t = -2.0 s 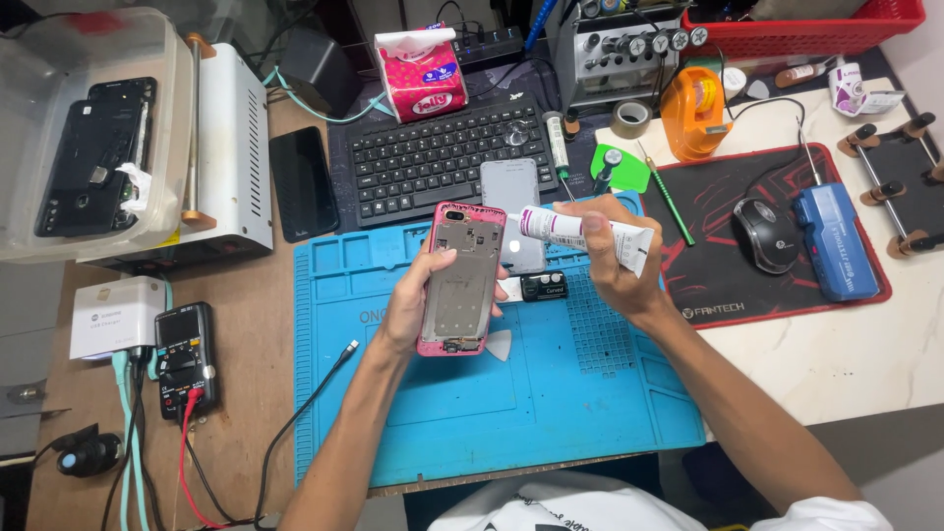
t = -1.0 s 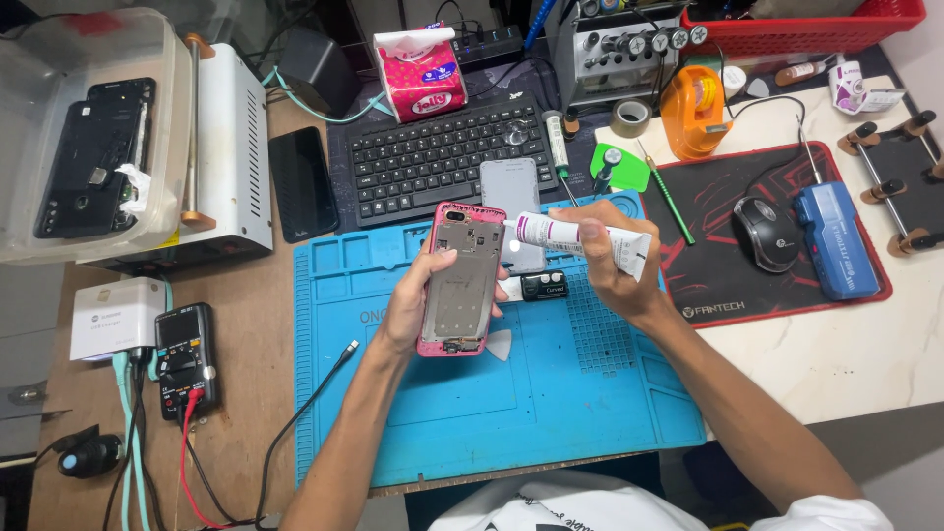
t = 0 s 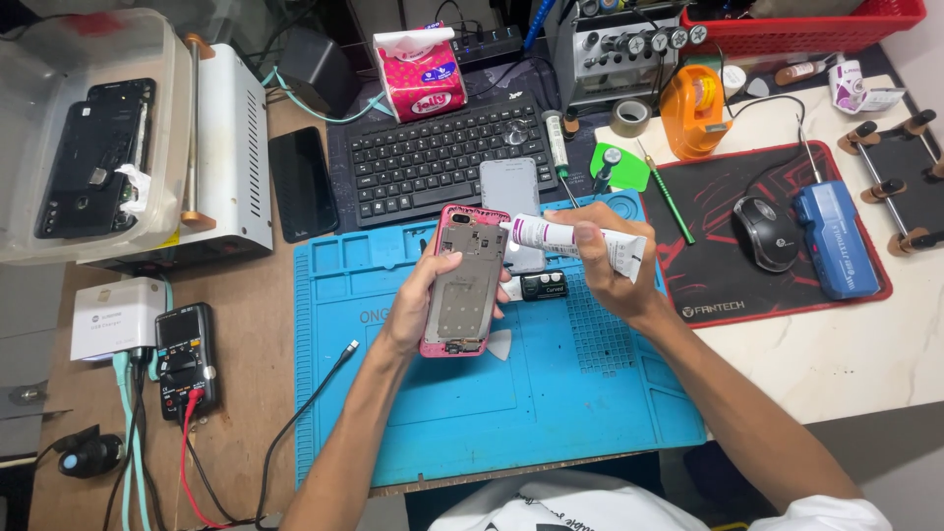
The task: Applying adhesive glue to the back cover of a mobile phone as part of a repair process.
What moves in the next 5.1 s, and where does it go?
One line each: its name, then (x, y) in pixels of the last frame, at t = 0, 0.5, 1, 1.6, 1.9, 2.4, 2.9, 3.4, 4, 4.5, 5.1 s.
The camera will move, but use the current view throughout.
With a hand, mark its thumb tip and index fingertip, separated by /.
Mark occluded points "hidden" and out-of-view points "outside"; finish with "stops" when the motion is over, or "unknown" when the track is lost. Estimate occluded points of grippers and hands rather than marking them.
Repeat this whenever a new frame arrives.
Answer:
pink phone frame: (465, 282) (467, 283) (469, 285) (472, 285) (473, 287) (456, 278) (458, 279) (457, 279) (455, 278) (447, 270) (446, 272)
white and purple glue tube: (577, 242) (576, 243) (576, 244) (574, 246) (573, 246) (593, 230) (584, 236) (581, 238) (577, 243) (596, 223) (570, 227)
left hand: (464, 260)/(478, 217) (466, 262)/(482, 218) (468, 263)/(487, 221) (473, 265)/(485, 219) (473, 265)/(488, 220) (443, 246)/(486, 235) (449, 247)/(483, 233) (446, 247)/(481, 234) (444, 246)/(479, 232) (442, 243)/(444, 216) (464, 250)/(462, 229)
right hand: (579, 218)/(546, 220) (581, 220)/(548, 220) (582, 221)/(548, 222) (582, 227)/(548, 227) (580, 227)/(548, 229) (609, 205)/(571, 206) (589, 211)/(557, 214) (588, 213)/(552, 215) (585, 218)/(550, 221) (610, 212)/(569, 195) (573, 211)/(549, 205)

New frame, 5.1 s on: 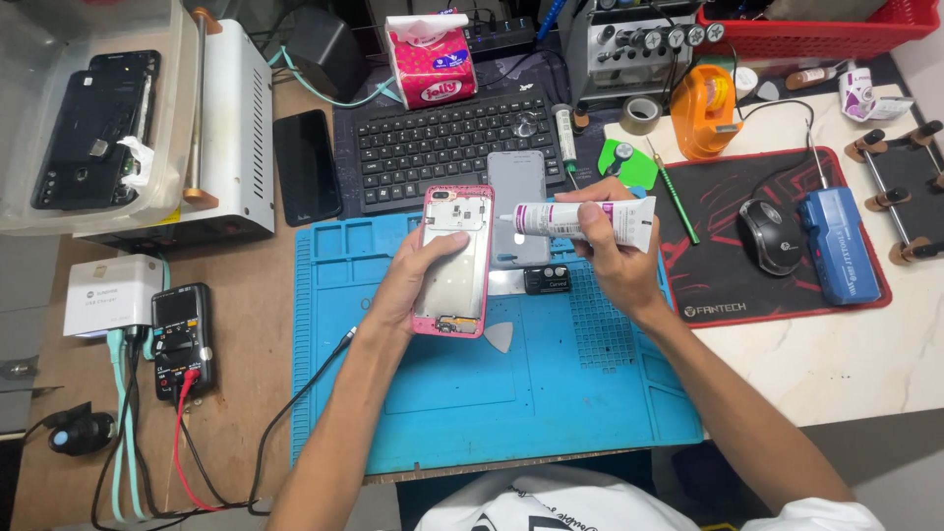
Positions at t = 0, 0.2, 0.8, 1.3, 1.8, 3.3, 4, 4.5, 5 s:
pink phone frame: (453, 261) (453, 263) (455, 264) (454, 264) (454, 263) (452, 260) (446, 250) (419, 217) (438, 232)
white and purple glue tube: (581, 220) (584, 220) (580, 225) (577, 228) (577, 230) (571, 239) (585, 219) (560, 191) (582, 209)
left hand: (473, 239)/(471, 219) (476, 238)/(473, 218) (473, 241)/(474, 220) (472, 242)/(473, 221) (471, 240)/(471, 221) (471, 234)/(470, 218) (460, 226)/(458, 210) (425, 207)/(429, 194) (454, 232)/(449, 204)
right hand: (585, 204)/(560, 198) (591, 202)/(561, 198) (587, 208)/(559, 202) (584, 212)/(555, 205) (580, 213)/(553, 208) (574, 218)/(547, 215) (600, 201)/(565, 199) (572, 172)/(544, 171) (591, 189)/(565, 188)

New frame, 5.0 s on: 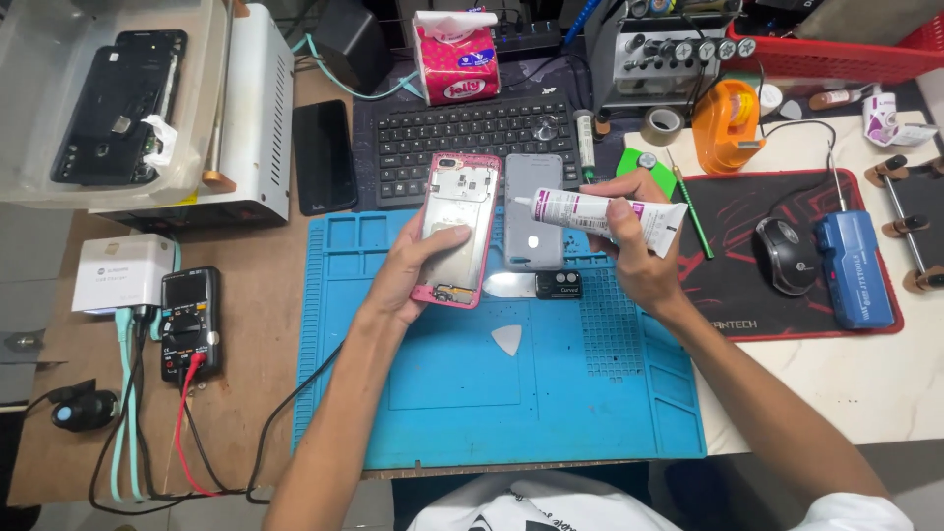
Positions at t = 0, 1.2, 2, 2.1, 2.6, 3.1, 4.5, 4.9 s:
white and purple glue tube: (605, 217) (584, 235) (582, 239) (582, 238) (580, 238) (577, 243) stops
right hand: (616, 198)/(588, 194) (585, 218)/(566, 211) (583, 226)/(564, 221) (582, 225)/(564, 221) (582, 229)/(562, 222) (577, 228)/(557, 224) (572, 236)/(554, 234) (572, 235)/(555, 231)

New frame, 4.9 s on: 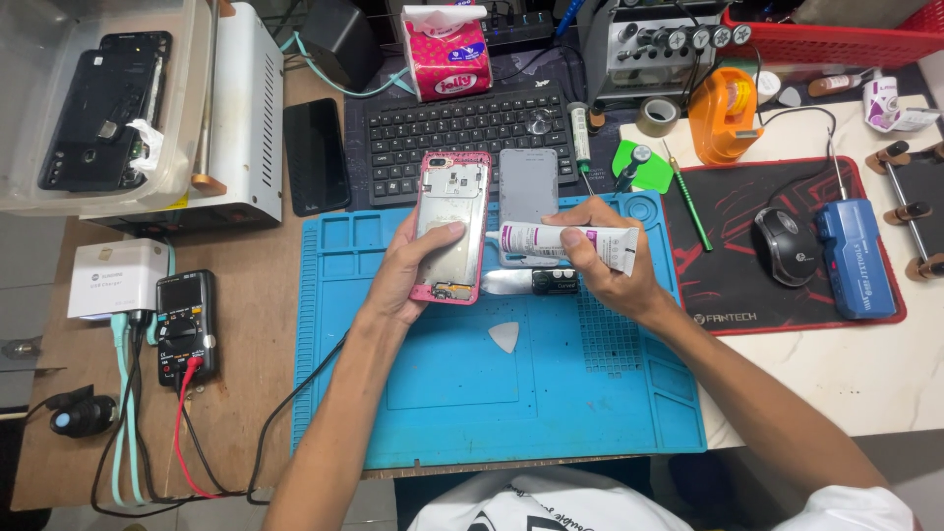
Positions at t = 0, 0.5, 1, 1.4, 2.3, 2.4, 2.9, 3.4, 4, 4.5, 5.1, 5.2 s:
pink phone frame: (450, 227) (448, 225) (443, 221) (444, 222) (440, 219) (440, 219) (438, 218) stops
white and purple glue tube: (566, 243) (562, 251) (558, 259) (558, 250) (555, 262) (555, 263) (553, 262) (551, 267) (550, 270) stops
left hand: (467, 227)/(462, 203) (465, 221)/(459, 198) (460, 216)/(453, 194) (460, 216)/(455, 195) (454, 211)/(446, 188) stops
right hand: (565, 231)/(548, 228) (563, 240)/(545, 237) (556, 245)/(538, 244) (560, 240)/(542, 237) (551, 248)/(533, 248) (551, 249)/(534, 249) (551, 251)/(533, 248) (547, 258)/(532, 256) (545, 262)/(531, 258) (545, 262)/(532, 260) stops

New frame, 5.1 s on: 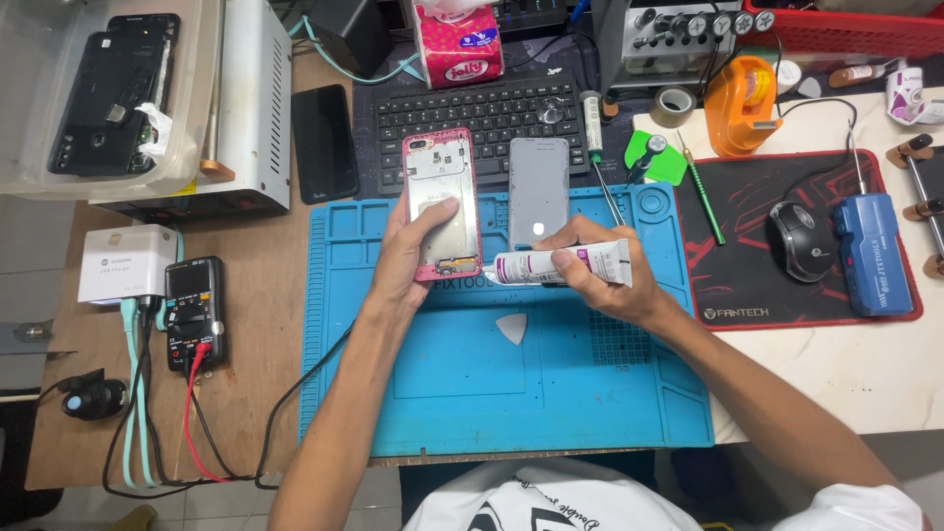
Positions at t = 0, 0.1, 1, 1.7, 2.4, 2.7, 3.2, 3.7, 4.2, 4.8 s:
pink phone frame: (441, 205) (441, 205) (437, 179) (429, 171) (438, 172) (439, 173) (440, 174) (483, 178) (482, 250) (488, 290)
white and purple glue tube: (562, 265) (561, 267) (609, 216) (598, 243) (592, 243) (590, 246) (612, 235) (645, 214) (661, 230) (589, 263)
left hand: (457, 197)/(448, 176) (458, 198)/(450, 176) (472, 215)/(439, 162) (467, 205)/(444, 173) (475, 210)/(455, 180) (476, 212)/(455, 180) (475, 213)/(454, 179) (483, 221)/(471, 173) (493, 227)/(477, 197) (515, 256)/(516, 229)
right hand: (556, 255)/(541, 255) (556, 259)/(541, 258) (620, 201)/(588, 190) (594, 233)/(588, 215) (584, 236)/(579, 226) (581, 238)/(577, 227) (611, 223)/(601, 208) (650, 201)/(634, 185) (666, 226)/(658, 203) (581, 255)/(577, 239)

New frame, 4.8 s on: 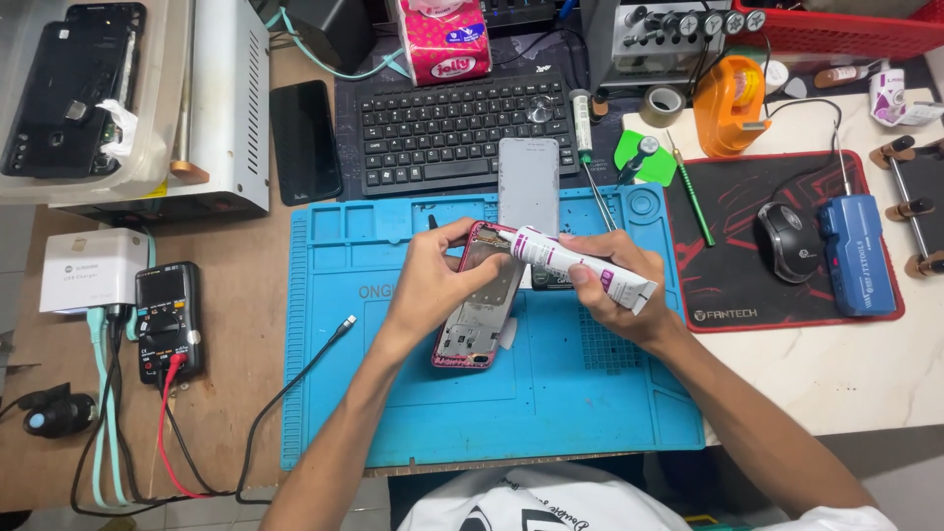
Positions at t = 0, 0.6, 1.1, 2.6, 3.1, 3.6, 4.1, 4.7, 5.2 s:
white and purple glue tube: (581, 268) (579, 266) (582, 264) (588, 264) (591, 261) (592, 260) stops
left hand: (506, 261)/(506, 233) (510, 265)/(509, 242) (513, 265)/(511, 239) (509, 256)/(506, 232) (507, 255)/(503, 230) (506, 251)/(502, 225) (506, 253)/(502, 227) (502, 252)/(498, 226) (498, 241)/(490, 216)
right hand: (573, 260)/(569, 244) (572, 259)/(566, 242) (573, 256)/(568, 242) (580, 253)/(575, 240) (584, 250)/(578, 239) (585, 248)/(579, 237) (583, 249)/(579, 239) (588, 245)/(583, 236) (590, 243)/(584, 234)

